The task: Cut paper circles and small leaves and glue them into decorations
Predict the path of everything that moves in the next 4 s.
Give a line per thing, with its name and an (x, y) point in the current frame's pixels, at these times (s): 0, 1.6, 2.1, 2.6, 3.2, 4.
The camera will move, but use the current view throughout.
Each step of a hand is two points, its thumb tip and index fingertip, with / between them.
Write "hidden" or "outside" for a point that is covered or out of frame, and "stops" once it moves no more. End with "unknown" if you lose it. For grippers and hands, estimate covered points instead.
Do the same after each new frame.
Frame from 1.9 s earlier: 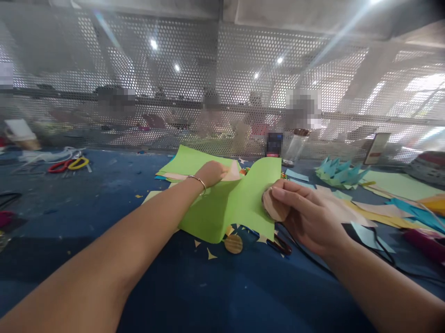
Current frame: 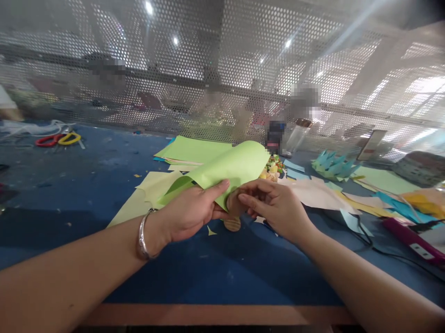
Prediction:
bright green paper sheet: (222, 173) (191, 173) (199, 164) (204, 174) (188, 164) (191, 163)
large brown cardboard circle template: (236, 203) (222, 183) (224, 182) (234, 189) (216, 177) (218, 177)
small dark thread snips: (271, 223) (271, 223) (271, 223) (271, 223) (271, 223) (268, 206)
left hand: (234, 183)/(244, 183) (226, 183)/(216, 199) (223, 186)/(197, 202) unknown
right hand: (240, 197)/(238, 194) (253, 171)/(255, 177) (249, 169)/(251, 182) (240, 180)/(253, 190) (261, 206)/(267, 211) (268, 212)/(270, 211)

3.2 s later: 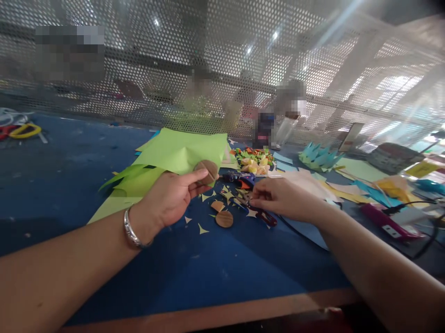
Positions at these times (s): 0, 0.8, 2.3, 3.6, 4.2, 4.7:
bright green paper sheet: (174, 159) (177, 158) (177, 170) (178, 171) (170, 173) (174, 171)
large brown cardboard circle template: (206, 173) (208, 172) (221, 177) (224, 186) (218, 175) (223, 180)
small dark thread snips: (264, 216) (260, 200) (247, 173) (240, 183) (244, 175) (245, 175)
left hand: (214, 172)/(215, 170) (214, 170)/(216, 168) (227, 174)/(226, 170) (232, 184)/(231, 178) (222, 172)/(223, 170) (232, 175)/(231, 174)
right hand: (253, 201)/(259, 205) (260, 206)/(262, 205) (244, 172)/(240, 193) (225, 198)/(232, 177) (244, 174)/(249, 189) (245, 172)/(247, 194)

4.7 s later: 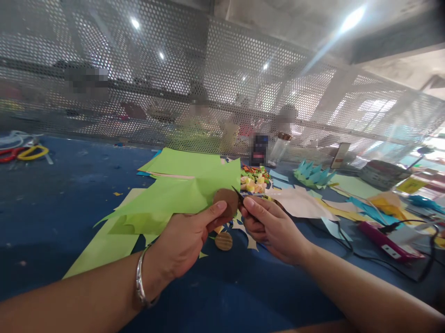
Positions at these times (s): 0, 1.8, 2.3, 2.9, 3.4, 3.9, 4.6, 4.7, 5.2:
bright green paper sheet: (179, 196) (187, 191) (196, 184) (205, 175) (210, 175) (209, 174) (212, 176) (212, 178) (215, 182)
large brown cardboard circle template: (225, 203) (225, 203) (224, 203) (222, 203) (223, 203) (216, 198) (222, 205) (222, 204) (215, 200)
right hand: (244, 196)/(247, 216) (247, 200)/(255, 220) (246, 201)/(259, 220) (244, 202)/(254, 223) (243, 201)/(254, 222) (242, 200)/(253, 221) (242, 201)/(252, 223) (242, 201)/(253, 223) (242, 199)/(247, 222)

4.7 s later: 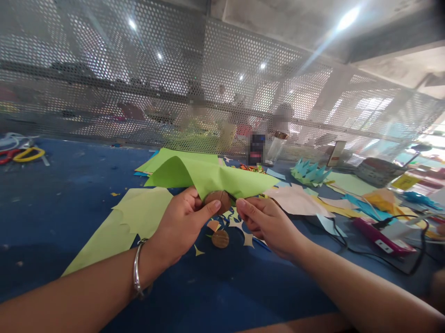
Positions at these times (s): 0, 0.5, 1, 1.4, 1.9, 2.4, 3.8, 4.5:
bright green paper sheet: (207, 177) (210, 181) (215, 182) (209, 178) (210, 184) (210, 184) (212, 182) (213, 186)
large brown cardboard circle template: (217, 203) (210, 198) (207, 200) (209, 200) (220, 210) (221, 209) (223, 207) (224, 211)
small dark thread snips: (237, 197) (234, 198) (236, 203) (234, 206) (237, 208) hidden hidden hidden
left hand: (226, 200)/(221, 195) (218, 196)/(209, 180) (212, 201)/(206, 182) (219, 196)/(211, 184) (229, 205)/(224, 187) (231, 207)/(227, 201) (231, 204)/(232, 200) (232, 209)/(233, 208)
right hand: (237, 199)/(248, 221) (236, 198)/(242, 220) (238, 201)/(246, 226) (235, 202)/(243, 225) (236, 202)/(245, 225) (236, 202)/(247, 224) (243, 201)/(252, 223) (242, 206)/(254, 225)

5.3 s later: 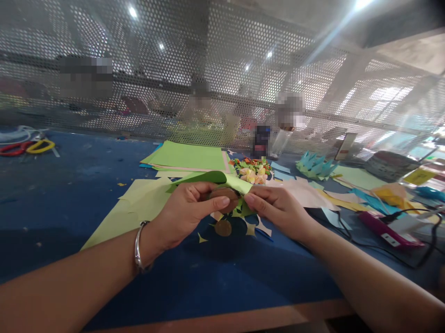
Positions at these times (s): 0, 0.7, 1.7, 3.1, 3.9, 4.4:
large brown cardboard circle template: (223, 200) (223, 202) (224, 204) (224, 210) (223, 212) (183, 157)
small dark thread snips: hidden hidden hidden (241, 203) (241, 202) (238, 231)
left hand: (233, 200)/(234, 194) (233, 202)/(235, 201) (235, 207)/(234, 208) (234, 219)/(234, 225) (233, 222)/(233, 225) (195, 162)/(201, 164)
right hand: (245, 196)/(260, 214) (246, 198)/(262, 214) (247, 201)/(261, 216) (243, 206)/(257, 220) (243, 203)/(261, 217) (239, 240)/(256, 241)

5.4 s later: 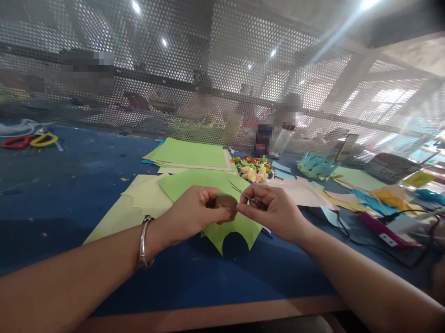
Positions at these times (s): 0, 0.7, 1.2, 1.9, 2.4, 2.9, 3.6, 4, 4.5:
large brown cardboard circle template: (226, 206) (230, 197) (228, 196) (227, 201) (226, 202) (224, 204) (223, 206) stops
small dark thread snips: (247, 195) (248, 191) (241, 191) (243, 196) (243, 196) (243, 199) (242, 201) stops
left hand: (237, 214)/(232, 217) (241, 202)/(234, 212) (238, 200)/(238, 206) (236, 208)/(236, 210) (234, 208)/(229, 213) (232, 210)/(224, 216) (232, 211)/(217, 219) (232, 214)/(219, 220) (230, 215)/(213, 218)
right hand: (234, 210)/(244, 211) (236, 204)/(242, 201) (245, 195)/(244, 207) (247, 198)/(254, 215) (247, 199)/(258, 216) (246, 200)/(259, 216) (245, 204)/(254, 217) stops

